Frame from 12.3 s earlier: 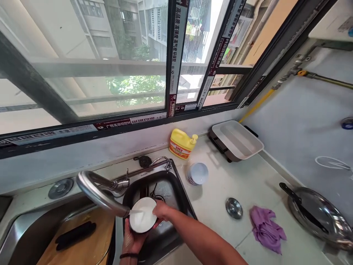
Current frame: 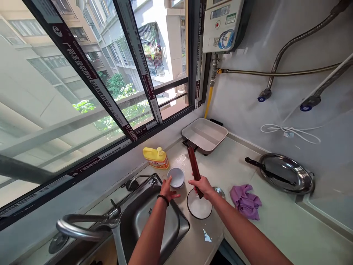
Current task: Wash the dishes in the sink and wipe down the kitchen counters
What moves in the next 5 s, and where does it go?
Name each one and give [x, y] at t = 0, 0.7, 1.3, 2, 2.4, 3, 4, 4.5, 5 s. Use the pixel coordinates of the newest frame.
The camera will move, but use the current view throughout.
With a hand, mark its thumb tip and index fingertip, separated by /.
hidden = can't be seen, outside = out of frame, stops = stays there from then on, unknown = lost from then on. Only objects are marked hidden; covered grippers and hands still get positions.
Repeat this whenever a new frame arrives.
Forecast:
bundle of dark brown chopsticks: [195, 169] [178, 163] [164, 183] [154, 198] [147, 198] [165, 190] [203, 161] [222, 169] [223, 167]
stack of small red-flowered bowls: [176, 178] [173, 181] [147, 198] [142, 225] [131, 228] hidden [197, 173] [215, 171] [217, 170]
right hand: [188, 181]/[192, 178] [180, 182]/[179, 177] [154, 195]/[155, 188] [151, 221]/[152, 213] [146, 224]/[144, 214] [172, 219]/[170, 210] [202, 175]/[204, 175] [218, 176]/[221, 178] [218, 175]/[221, 177]

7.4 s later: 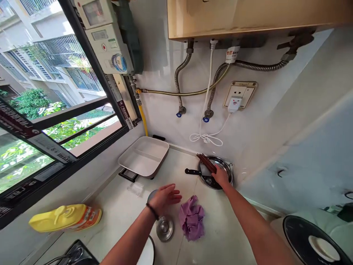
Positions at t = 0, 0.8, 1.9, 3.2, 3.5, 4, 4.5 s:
white bowl with dark rim: [147, 252] [147, 252] [147, 252] [146, 239] [158, 203] [167, 192] [177, 177]
stack of small red-flowered bowls: [153, 197] [153, 197] [153, 204] [177, 154] stops
left hand: [176, 186]/[176, 186] [185, 166]/[185, 166] outside/[119, 261] [137, 247]/[136, 232] [152, 213]/[151, 202] [162, 199]/[159, 191] [165, 183]/[161, 185]
right hand: [214, 174]/[215, 165] [215, 172]/[215, 164] [161, 201]/[162, 195] [178, 153]/[182, 154] [178, 164]/[178, 166] [169, 175]/[169, 175] [179, 177]/[179, 171]

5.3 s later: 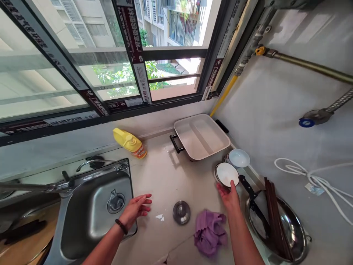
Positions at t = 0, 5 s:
white bowl with dark rim: [227, 174] [255, 207]
white bowl with dark rim: [223, 176] [249, 209]

